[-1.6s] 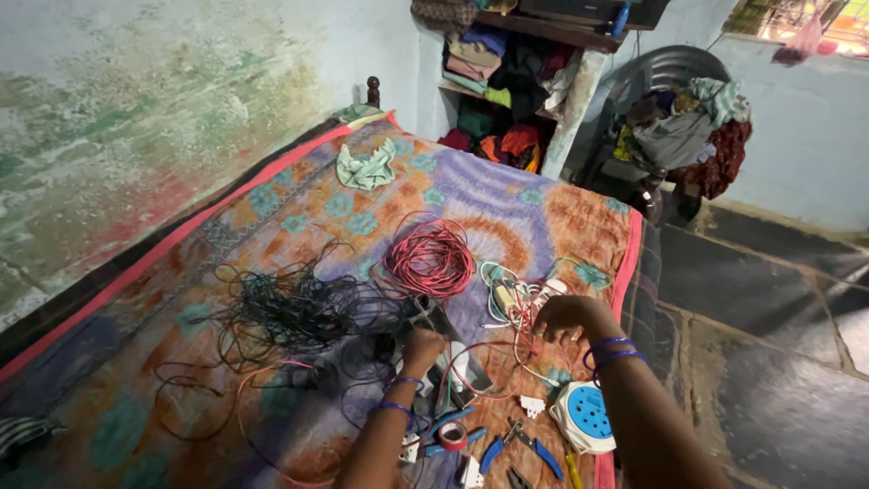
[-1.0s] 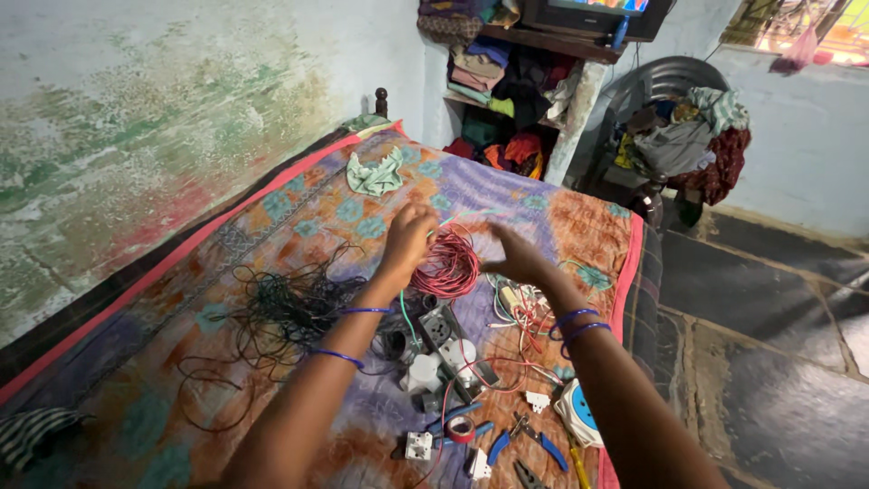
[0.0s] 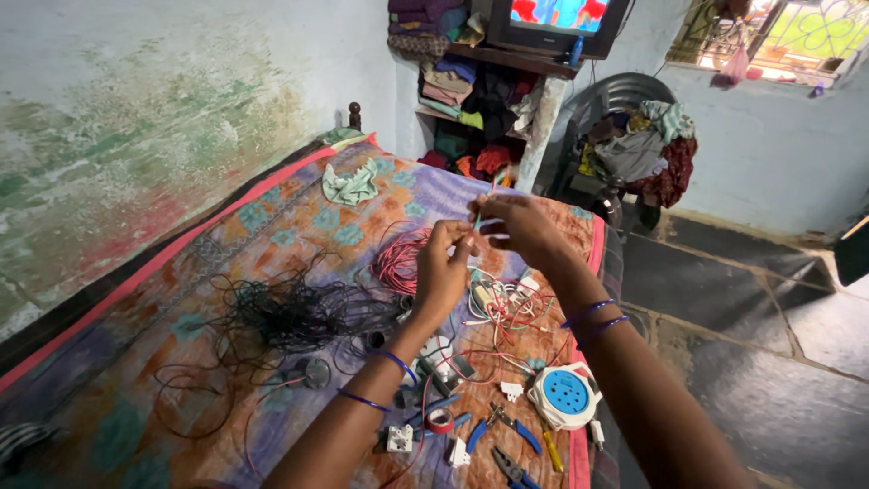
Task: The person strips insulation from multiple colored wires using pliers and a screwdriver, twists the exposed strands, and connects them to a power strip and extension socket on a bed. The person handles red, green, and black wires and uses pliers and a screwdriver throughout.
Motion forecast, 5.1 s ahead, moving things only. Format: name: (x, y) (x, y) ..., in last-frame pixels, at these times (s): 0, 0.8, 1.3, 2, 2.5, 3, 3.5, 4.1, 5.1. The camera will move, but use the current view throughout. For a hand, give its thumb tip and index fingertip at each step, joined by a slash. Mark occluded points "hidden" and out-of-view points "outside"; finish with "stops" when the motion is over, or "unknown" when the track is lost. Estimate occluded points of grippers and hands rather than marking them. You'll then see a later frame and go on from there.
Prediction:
twisted red and green wire: (475, 228) (487, 223) (484, 200) (454, 197) (464, 193) (471, 186) (472, 183) (438, 180) (457, 180)
left hand: (472, 236)/(469, 231) (477, 225)/(483, 233) (487, 216)/(497, 217) (467, 200)/(465, 208) (474, 209)/(481, 213) (485, 201)/(493, 209) (486, 197)/(493, 199) (452, 186)/(455, 192) (466, 194)/(475, 182)
right hand: (482, 198)/(471, 213) (501, 172)/(487, 179) (488, 180)/(476, 194) (476, 225)/(480, 219) (481, 221)/(490, 217) (500, 205)/(493, 229) (499, 207)/(498, 228) (477, 206)/(492, 207) (478, 206)/(482, 223)

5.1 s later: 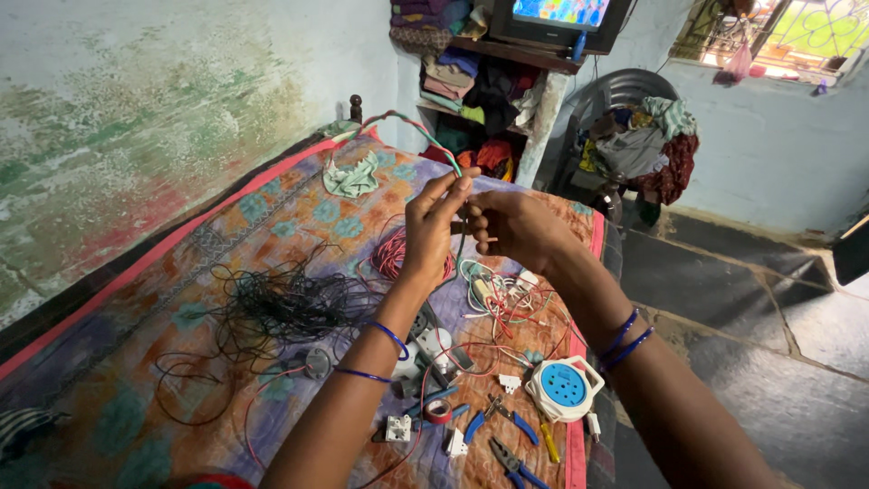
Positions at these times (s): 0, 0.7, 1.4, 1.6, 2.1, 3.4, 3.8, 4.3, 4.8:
twisted red and green wire: (456, 170) (439, 168) (440, 169) (445, 168) (450, 189) (450, 156) (515, 165) (505, 193) (461, 232)
left hand: (465, 184)/(474, 172) (449, 178)/(460, 175) (452, 179)/(461, 171) (454, 177)/(467, 171) (447, 177)/(458, 173) (466, 196)/(472, 202) (523, 296)/(518, 296) (458, 193)/(451, 182) (449, 183)/(457, 176)
right hand: (477, 197)/(480, 213) (457, 203)/(463, 201) (466, 198)/(461, 215) (472, 197)/(463, 211) (479, 210)/(472, 220) (505, 150)/(492, 175) (520, 155)/(509, 174) (510, 182)/(498, 187) (476, 200)/(469, 194)

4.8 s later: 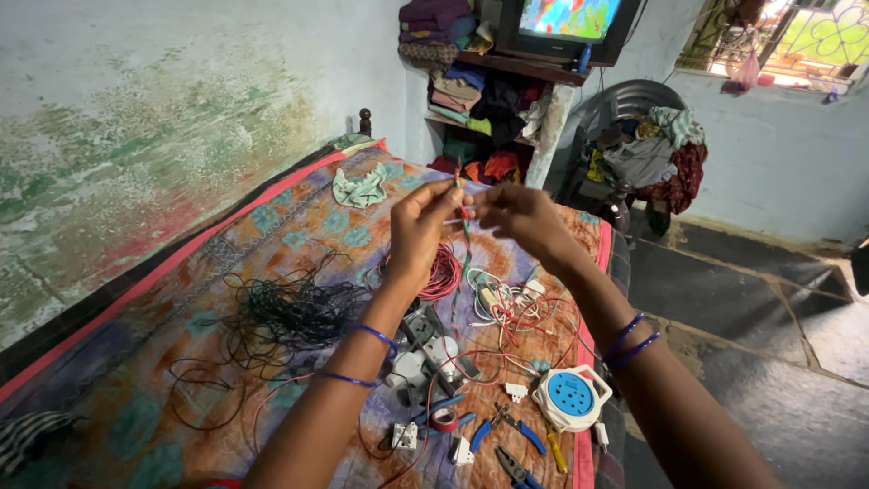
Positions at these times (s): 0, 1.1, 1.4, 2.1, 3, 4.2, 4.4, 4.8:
twisted red and green wire: (467, 242) (487, 251) (484, 248) (473, 221) (468, 237) (471, 253) (472, 253) (465, 272)
left hand: (455, 194)/(463, 187) (485, 210)/(479, 207) (476, 203)/(469, 201) (482, 214)/(469, 208) (481, 232)/(467, 230) (482, 249)/(471, 240) (481, 247)/(476, 244) (478, 267)/(473, 269)
right hand: (482, 210)/(475, 204) (492, 195)/(486, 172) (495, 191)/(488, 178) (505, 202)/(507, 204) (491, 212)/(498, 206) (501, 239)/(502, 237) (505, 227)/(499, 225) (521, 356)/(523, 355)

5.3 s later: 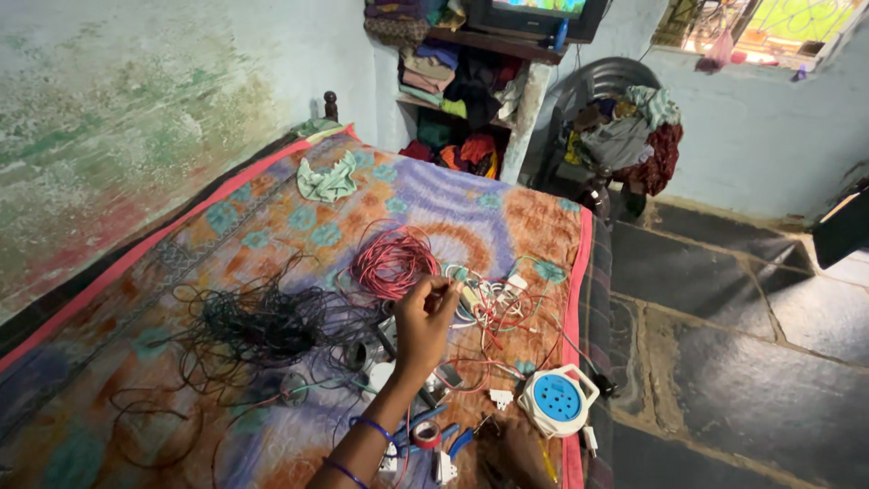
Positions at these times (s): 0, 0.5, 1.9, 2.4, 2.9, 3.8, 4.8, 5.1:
twisted red and green wire: (445, 291) (421, 290) (404, 303) (418, 317) (426, 316) (430, 322) (433, 320) (423, 314)
small blue-handled wire stripper: (475, 433) (494, 334) (462, 407) (471, 426) (478, 439) (489, 435) (587, 375) (537, 398)
left hand: (459, 288)/(454, 293) (434, 284)/(437, 294) (408, 288)/(417, 289) (427, 318)/(432, 305) (439, 326)/(443, 315) (452, 329)/(455, 316) (446, 327)/(454, 317) (434, 323)/(440, 315)
right hand: (479, 443)/(487, 417) (522, 341)/(522, 341) (457, 404)/(461, 334) (491, 379)/(500, 317) (504, 368)/(515, 305) (503, 361)/(523, 305) (552, 322)/(550, 287) (529, 340)/(531, 295)

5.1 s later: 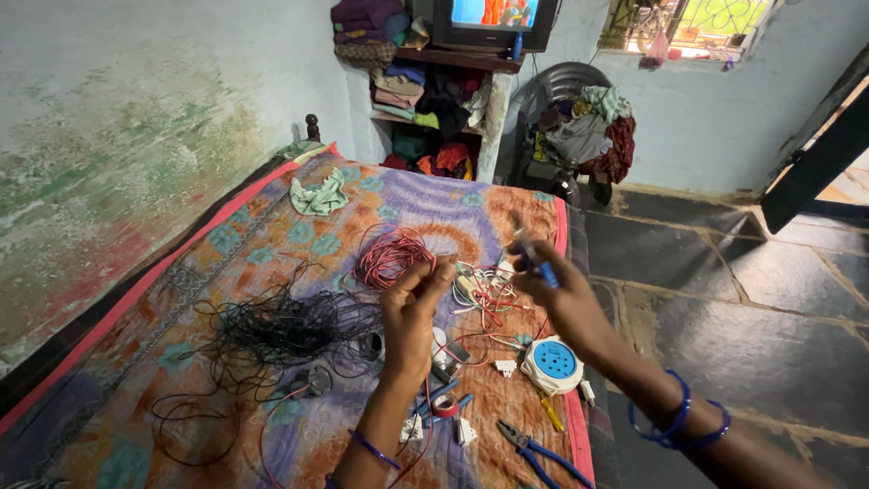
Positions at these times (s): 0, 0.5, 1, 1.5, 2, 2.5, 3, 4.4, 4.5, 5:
twisted red and green wire: (436, 268) (435, 270) (435, 273) (440, 272) (442, 269) (444, 270) (454, 269) (450, 278) (446, 281) (441, 267)
small blue-handled wire stripper: (532, 258) (496, 288) (498, 286) (501, 284) (501, 281) (503, 280) (508, 276) (570, 228) (592, 233) (496, 286)
left hand: (446, 272)/(449, 268) (446, 273)/(450, 265) (454, 276)/(454, 269) (458, 275)/(459, 274) (456, 273)/(460, 268) (460, 275)/(461, 271) (472, 271)/(471, 263) (466, 275)/(460, 278) (460, 277)/(460, 275) (454, 274)/(454, 265)
right hand: (520, 276)/(517, 246) (494, 307)/(497, 263) (496, 306)/(498, 260) (509, 301)/(506, 263) (510, 300)/(511, 264) (499, 298)/(506, 268) (502, 295)/(513, 260) (553, 255)/(544, 247) (571, 246)/(569, 235) (501, 308)/(500, 265)

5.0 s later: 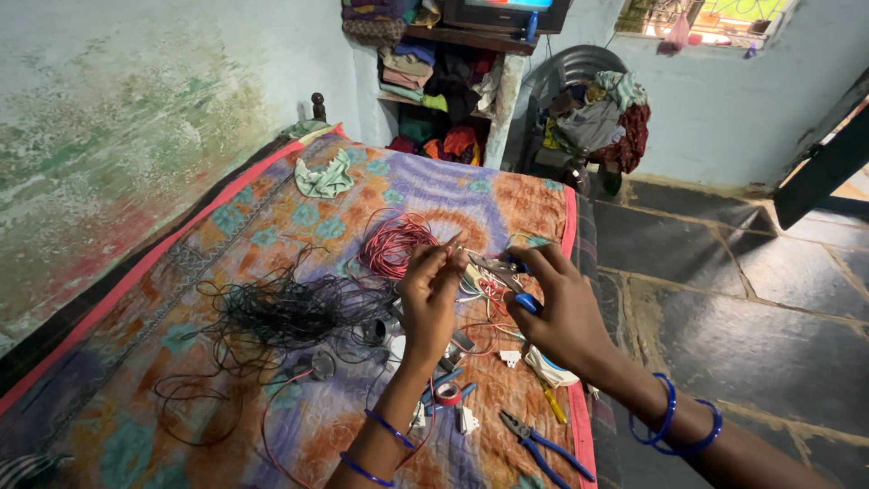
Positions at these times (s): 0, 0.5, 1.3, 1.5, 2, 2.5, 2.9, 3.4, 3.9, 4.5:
twisted red and green wire: (448, 254) (462, 258) (465, 258) (464, 261) (461, 260) (450, 371) (442, 379) (463, 264) (456, 275) (467, 275)
small blue-handled wire stripper: (505, 276) (512, 268) (517, 265) (519, 265) (514, 268) (514, 268) (512, 269) (566, 255) (547, 266) (519, 276)
left hand: (462, 262)/(462, 252) (472, 265)/(474, 233) (479, 269)/(478, 245) (486, 268)/(474, 265) (480, 268)/(477, 265) (475, 261)/(475, 255) (476, 256)/(476, 251) (479, 264)/(481, 257) (468, 268)/(465, 263) (480, 271)/(476, 263)
right hand: (509, 299)/(510, 254) (522, 296)/(525, 238) (542, 287)/(535, 250) (546, 287)/(540, 253) (531, 295)/(532, 254) (503, 291)/(523, 252) (495, 296)/(518, 252) (547, 261)/(561, 230) (535, 298)/(540, 249) (533, 305)/(530, 256)

